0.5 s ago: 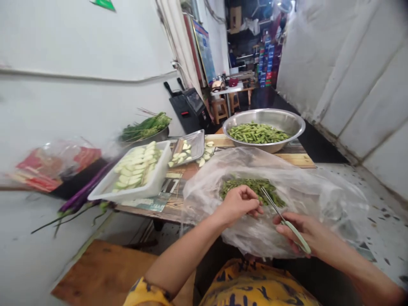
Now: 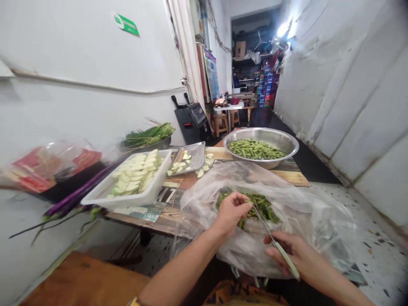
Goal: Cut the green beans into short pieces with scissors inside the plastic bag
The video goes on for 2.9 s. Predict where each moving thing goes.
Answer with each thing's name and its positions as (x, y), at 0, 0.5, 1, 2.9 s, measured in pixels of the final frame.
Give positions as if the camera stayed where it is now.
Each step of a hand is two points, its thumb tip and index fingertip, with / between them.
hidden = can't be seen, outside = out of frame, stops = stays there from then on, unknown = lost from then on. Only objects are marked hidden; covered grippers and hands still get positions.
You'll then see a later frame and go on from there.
left hand: (255, 205)/(249, 202) (259, 214)/(254, 214) (264, 219)/(257, 224) (213, 211)/(216, 199)
right hand: (266, 249)/(266, 251) (268, 250)/(270, 251) (267, 251)/(274, 258) (289, 205)/(281, 189)

